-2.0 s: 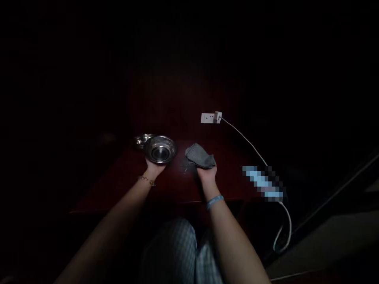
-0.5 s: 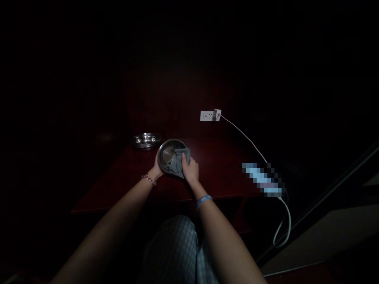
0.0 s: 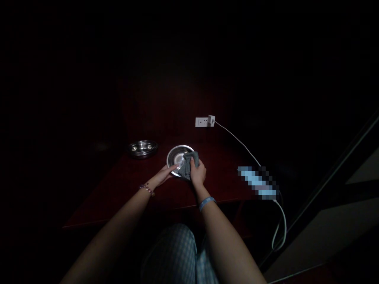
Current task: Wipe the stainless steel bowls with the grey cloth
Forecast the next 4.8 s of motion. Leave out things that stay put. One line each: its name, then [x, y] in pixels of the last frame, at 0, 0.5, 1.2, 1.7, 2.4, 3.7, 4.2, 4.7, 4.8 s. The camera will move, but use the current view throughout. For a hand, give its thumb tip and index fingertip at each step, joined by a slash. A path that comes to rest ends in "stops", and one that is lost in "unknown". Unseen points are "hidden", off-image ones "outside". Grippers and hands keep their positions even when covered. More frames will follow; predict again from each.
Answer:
stainless steel bowl: [181, 160] [177, 160] [179, 161] [171, 156] stops
grey cloth: [188, 165] [182, 168] [185, 167] [181, 158] [180, 157] [182, 162] [187, 159] stops
left hand: [178, 162]/[179, 160] [172, 164]/[170, 157] [178, 164]/[176, 155] [174, 162]/[171, 156] [172, 162]/[170, 155] stops
right hand: [193, 157]/[192, 159] [187, 159]/[188, 163] [186, 160]/[194, 161] [178, 166]/[181, 157] [177, 167]/[178, 161] [185, 157]/[184, 155] [174, 165]/[173, 163] [170, 169]/[170, 163] [172, 168]/[170, 163]

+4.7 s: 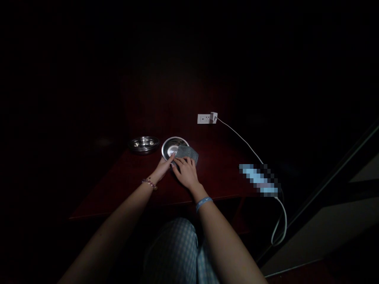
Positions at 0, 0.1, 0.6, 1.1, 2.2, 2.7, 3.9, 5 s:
stainless steel bowl: [175, 151] [175, 151] [174, 150] [179, 152] [181, 155] stops
grey cloth: [187, 155] [187, 156] [184, 154] [186, 159] [187, 162] stops
right hand: [173, 165]/[172, 159] [174, 164]/[172, 159] [177, 161]/[186, 149] [186, 158]/[188, 155] [187, 157]/[186, 162] stops

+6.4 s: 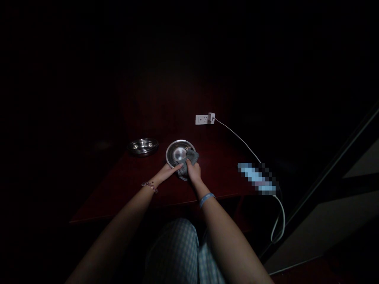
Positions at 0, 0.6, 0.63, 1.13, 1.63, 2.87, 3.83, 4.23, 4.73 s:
left hand: [183, 164]/[184, 156] [180, 163]/[181, 157] [180, 163]/[181, 157] [181, 161]/[181, 153] [177, 158]/[179, 153] stops
right hand: [187, 159]/[185, 162] [186, 159]/[184, 162] [186, 159]/[184, 162] [185, 159]/[184, 162] [179, 159]/[179, 157] stops

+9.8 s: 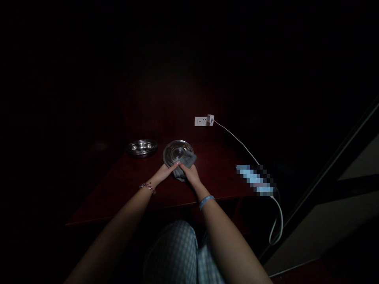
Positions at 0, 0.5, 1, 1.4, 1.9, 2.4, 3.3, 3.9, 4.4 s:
stainless steel bowl: [178, 155] [178, 155] [178, 156] [178, 157] [177, 157] [178, 156] [180, 149] [182, 148] [183, 148]
grey cloth: [185, 163] [186, 163] [184, 164] [184, 165] [184, 164] [184, 160] [185, 153] [187, 150] [189, 151]
left hand: [179, 162]/[180, 155] [180, 162]/[181, 156] [179, 162]/[178, 155] [178, 162]/[178, 157] [177, 162]/[177, 158] [178, 162]/[178, 158] [172, 148]/[175, 147] [176, 144]/[178, 143] [182, 150]/[180, 145]

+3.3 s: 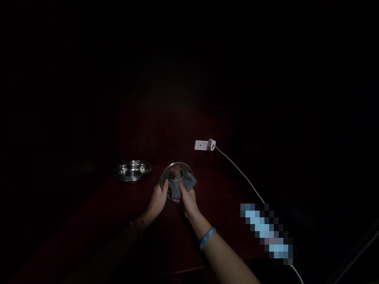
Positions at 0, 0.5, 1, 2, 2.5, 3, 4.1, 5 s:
stainless steel bowl: [176, 180] [179, 176] [180, 176] [177, 182] [183, 188] [183, 200] [188, 206] [184, 205]
grey cloth: [181, 185] [184, 179] [187, 180] [187, 183] [192, 190] [193, 206] [198, 210] [193, 209]
left hand: [168, 179]/[171, 177] [172, 172]/[175, 170] [178, 180]/[177, 173] [172, 180]/[173, 176] [179, 190]/[178, 184] [177, 204]/[176, 196] [185, 218]/[183, 206] [174, 208]/[173, 200]
right hand: [180, 181]/[178, 182] [184, 175]/[182, 178] [185, 179]/[182, 181] [185, 181]/[185, 185] [189, 190]/[186, 191] [193, 205]/[188, 204] [197, 210]/[197, 204] [194, 209]/[192, 203]

